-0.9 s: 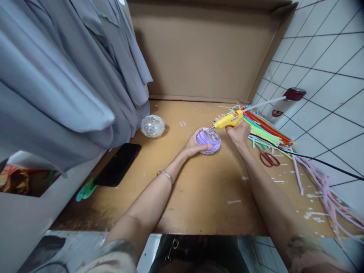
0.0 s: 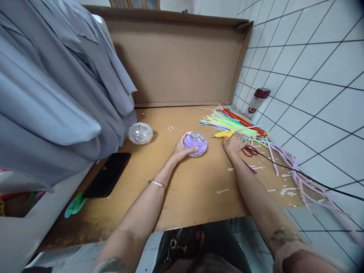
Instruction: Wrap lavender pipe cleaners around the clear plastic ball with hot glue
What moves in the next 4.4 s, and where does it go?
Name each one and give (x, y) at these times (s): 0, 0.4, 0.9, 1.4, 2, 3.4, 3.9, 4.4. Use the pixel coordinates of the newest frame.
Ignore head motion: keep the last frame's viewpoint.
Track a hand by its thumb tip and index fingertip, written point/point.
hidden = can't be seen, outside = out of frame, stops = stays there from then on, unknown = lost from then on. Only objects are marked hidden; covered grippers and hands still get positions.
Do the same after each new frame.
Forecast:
right hand: (226, 138)/(233, 136) (219, 133)/(220, 128) (200, 132)/(197, 135) (201, 135)/(201, 137) (202, 136)/(202, 139) stops

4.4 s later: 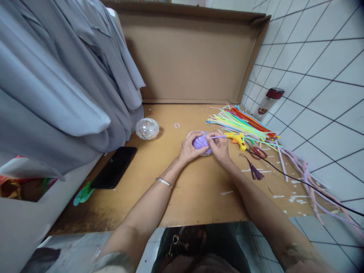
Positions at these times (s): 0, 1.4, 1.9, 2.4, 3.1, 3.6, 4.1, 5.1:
left hand: (208, 147)/(204, 136) (207, 155)/(203, 135) stops
right hand: (207, 137)/(208, 140) (213, 134)/(208, 137) (209, 135)/(202, 136) (215, 134)/(208, 138) (209, 140)/(205, 137) (210, 140)/(209, 139) (210, 137)/(209, 138) (210, 135)/(210, 139)

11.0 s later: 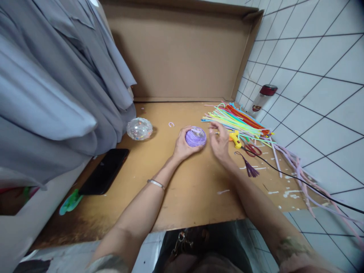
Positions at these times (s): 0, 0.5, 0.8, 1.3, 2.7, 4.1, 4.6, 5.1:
yellow hot glue gun: (235, 138) (229, 134) (234, 126) (211, 113) stops
left hand: (201, 146)/(193, 129) (198, 141)/(185, 127) (198, 142)/(186, 127) (199, 142)/(187, 127) (202, 146)/(192, 128) stops
right hand: (211, 129)/(209, 123) (227, 139)/(237, 137) (231, 131)/(235, 130) (214, 118)/(215, 111) (213, 119)/(213, 114) (214, 119)/(214, 118) stops

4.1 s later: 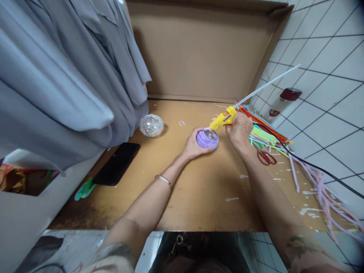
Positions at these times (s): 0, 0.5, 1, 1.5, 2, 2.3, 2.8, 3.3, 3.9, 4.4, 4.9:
yellow hot glue gun: (225, 118) (224, 118) (226, 117) (225, 118) (234, 124) (233, 135) (235, 143) (238, 153) (238, 153) hidden hidden
right hand: (228, 122)/(227, 121) (227, 123)/(227, 122) (229, 121)/(228, 120) (227, 123)/(227, 122) (229, 128)/(236, 127) (232, 139)/(240, 136) (203, 133)/(203, 125) (212, 129)/(211, 132) (210, 134)/(208, 135) stops

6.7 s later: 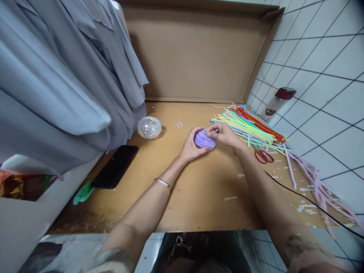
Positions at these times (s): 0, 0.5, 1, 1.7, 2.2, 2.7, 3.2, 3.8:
yellow hot glue gun: (235, 151) (235, 151) (235, 151) (235, 151) (235, 151) (235, 151) (235, 151) (231, 140)
left hand: (210, 148)/(202, 130) (210, 149)/(203, 132) (211, 149)/(205, 134) (211, 148)/(205, 132) (213, 153)/(206, 133) (210, 147)/(201, 131) (209, 146)/(199, 130) (205, 143)/(195, 129)
right hand: (207, 135)/(206, 136) (208, 135)/(207, 136) (207, 135)/(207, 137) (207, 136)/(207, 136) (206, 135)/(208, 136) (215, 113)/(209, 124) (224, 127)/(219, 130) (229, 144)/(240, 141)

